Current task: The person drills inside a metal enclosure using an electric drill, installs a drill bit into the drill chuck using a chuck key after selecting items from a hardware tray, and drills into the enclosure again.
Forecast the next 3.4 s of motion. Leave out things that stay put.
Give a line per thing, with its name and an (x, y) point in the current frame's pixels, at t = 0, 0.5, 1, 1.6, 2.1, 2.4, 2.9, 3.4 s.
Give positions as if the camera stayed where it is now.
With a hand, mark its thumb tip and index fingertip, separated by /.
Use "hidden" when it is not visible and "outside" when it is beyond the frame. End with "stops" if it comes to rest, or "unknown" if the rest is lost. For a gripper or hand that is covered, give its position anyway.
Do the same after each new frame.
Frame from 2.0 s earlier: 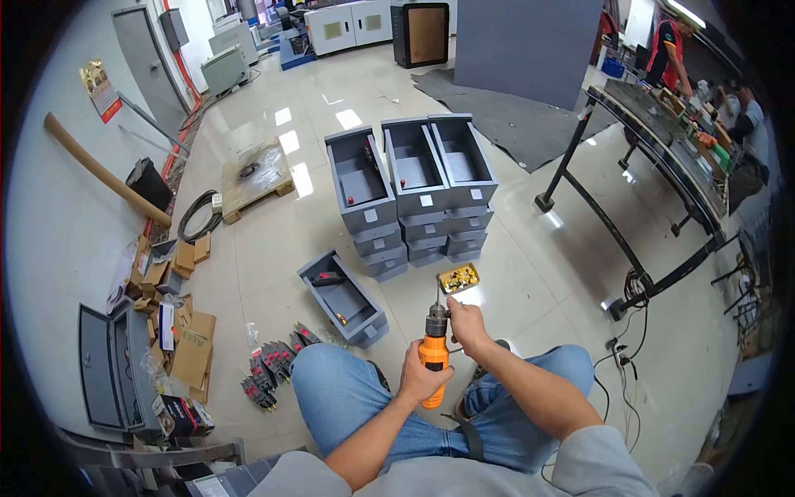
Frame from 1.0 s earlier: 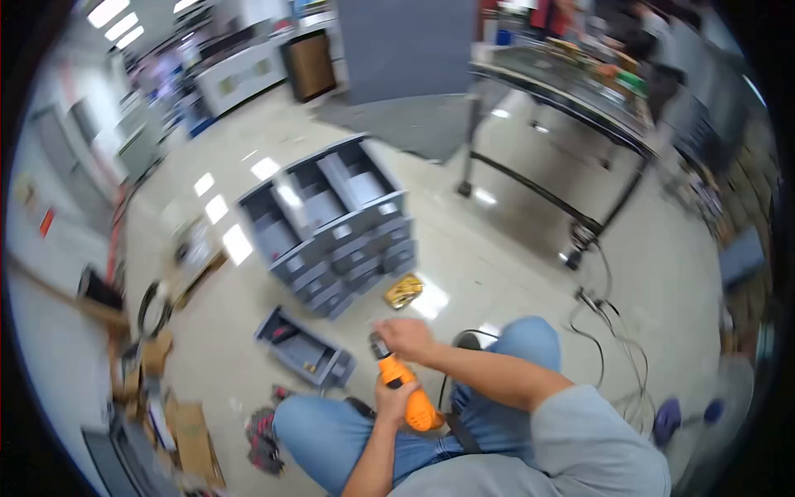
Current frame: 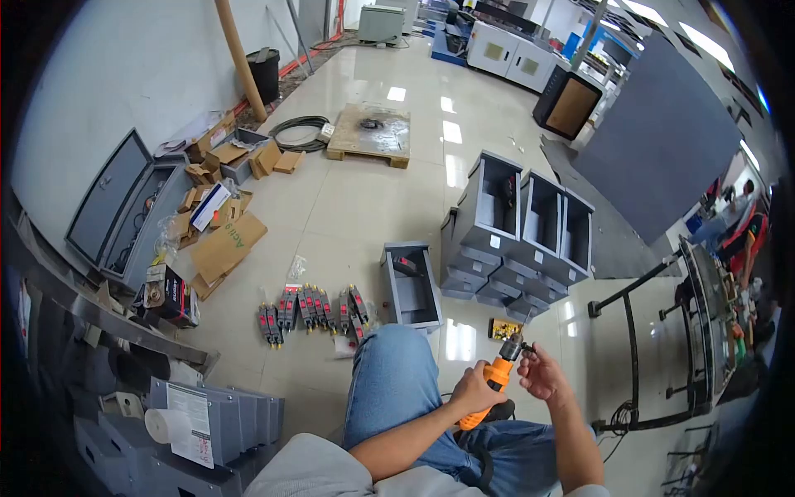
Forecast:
orange electric drill: (496, 375) (493, 380) (493, 381) (499, 385) (495, 392) (488, 390) (492, 383) (499, 370)
black chuck key: (528, 349) (526, 354) (533, 354) (549, 353) (570, 331) (508, 352) (490, 342) (495, 345)
thin metal drill bit: hidden (525, 334) (531, 330) (538, 332) (568, 317) (511, 343) (488, 333) (494, 334)
left hand: (504, 395)/(485, 365) (502, 400)/(489, 376) (500, 399)/(496, 378) (507, 402)/(504, 380) (502, 407)/(495, 381) (496, 403)/(486, 381) (504, 397)/(493, 374) (494, 346)/(506, 343)
right hand: (538, 344)/(528, 355) (521, 370)/(518, 370) (524, 373)/(524, 371) (532, 357)/(532, 346) (557, 322)/(551, 327) (500, 350)/(502, 358) (489, 354)/(491, 346) (535, 409)/(532, 382)

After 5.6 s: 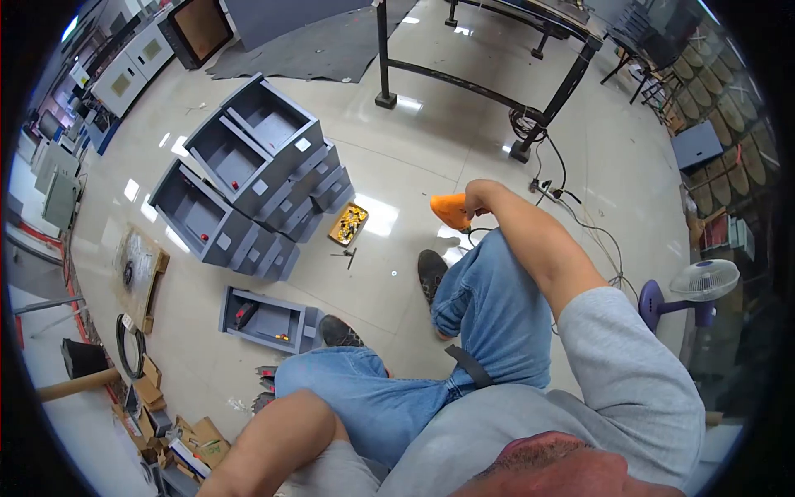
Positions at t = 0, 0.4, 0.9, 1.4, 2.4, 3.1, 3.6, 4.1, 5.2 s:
orange electric drill: hidden hidden hidden (453, 213) (449, 212) (440, 210) (407, 184) (334, 218) (332, 194)

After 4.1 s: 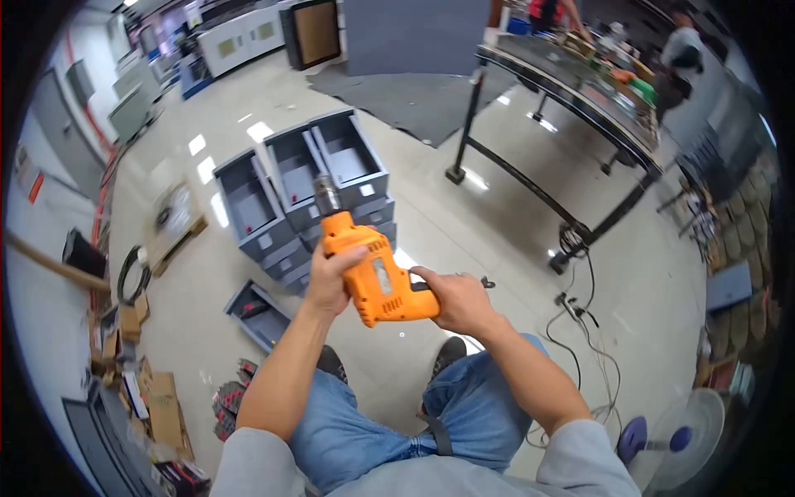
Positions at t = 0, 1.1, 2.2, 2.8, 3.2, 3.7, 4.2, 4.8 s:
orange electric drill: (370, 270) (376, 248) (601, 22) (550, 9) (537, 21) (556, 28) (554, 34) (551, 36)
left hand: (364, 250)/(361, 227) (373, 224)/(372, 206) outside/(571, 11) outside/(534, 19) (508, 2)/(519, 18) (527, 10)/(537, 22) (526, 17)/(534, 26) (519, 14)/(527, 27)
right hand: (430, 303)/(415, 272) (422, 286)/(414, 265) (686, 115)/(664, 98) (609, 34)/(603, 40) (620, 58)/(609, 57) (611, 86)/(600, 87) (612, 95)/(604, 101) (609, 90)/(602, 95)

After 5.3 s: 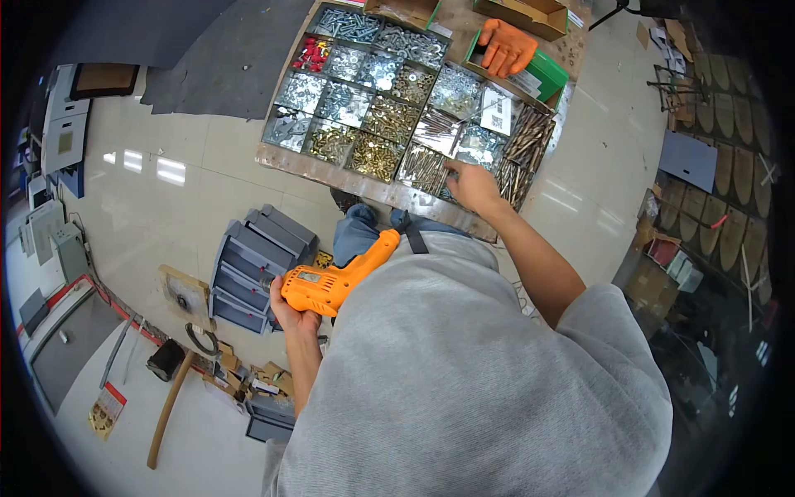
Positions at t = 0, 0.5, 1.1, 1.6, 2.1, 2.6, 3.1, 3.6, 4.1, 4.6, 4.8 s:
small metal drill bit: hidden hidden hidden hidden hidden hidden (412, 177) (439, 156) (452, 152) (437, 176) hidden
right hand: (449, 180)/(449, 168) (445, 185)/(434, 164) (442, 188)/(427, 164) (431, 179)/(421, 154) (432, 178)/(421, 153) (428, 177)/(420, 154) (421, 170)/(420, 167) (441, 159)/(432, 156) (454, 153)/(446, 150) (440, 180)/(441, 173) (434, 182)/(434, 175)

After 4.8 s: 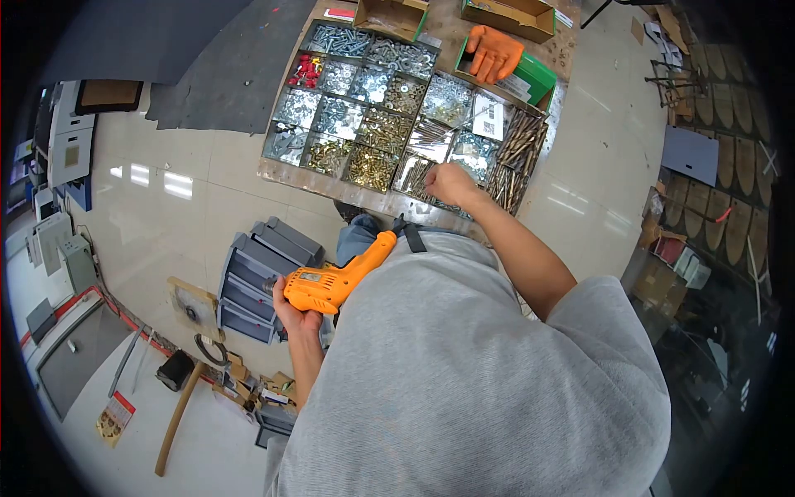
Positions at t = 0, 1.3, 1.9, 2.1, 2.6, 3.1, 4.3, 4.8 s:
silver metal drill bit: hidden hidden hidden hidden hidden (449, 140) (448, 113) (443, 119)
right hand: (428, 190)/(429, 183) (433, 163)/(431, 144) (433, 174)/(439, 143) (433, 167)/(442, 132) (442, 172)/(449, 139) (459, 144)/(456, 144) (453, 115)/(437, 112) (444, 122)/(433, 118)

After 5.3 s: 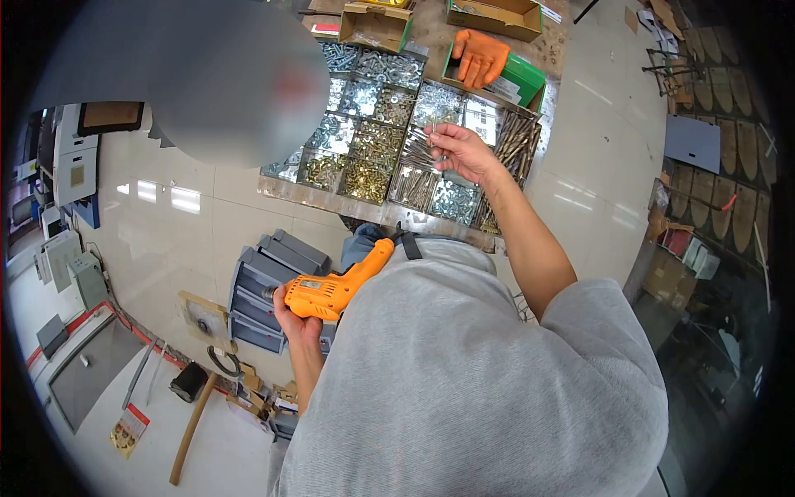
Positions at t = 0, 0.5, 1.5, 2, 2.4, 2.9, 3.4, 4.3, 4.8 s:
orange electric drill: (320, 296) (322, 301) (357, 380) (369, 406) (381, 411) (361, 369) (374, 357) (370, 368) (364, 378)
silver metal drill bit: (432, 132) hidden hidden hidden (437, 376) (399, 356) (370, 339) (334, 363) (327, 379)
left hand: (281, 286)/(296, 277) (281, 293)/(293, 285) (335, 371)/(341, 367) (347, 400)/(353, 394) (360, 402)/(367, 396) (338, 366)/(344, 361) (367, 356)/(366, 346) (355, 366)/(359, 360) (357, 390)/(349, 380)
right hand: (433, 136)/(425, 134) (422, 149)/(419, 152) (464, 329)/(462, 331) (388, 375)/(390, 373) (441, 384)/(437, 379) (396, 366)/(396, 358) (378, 348)/(373, 346) (388, 382)/(379, 364) (384, 366)/(380, 365)

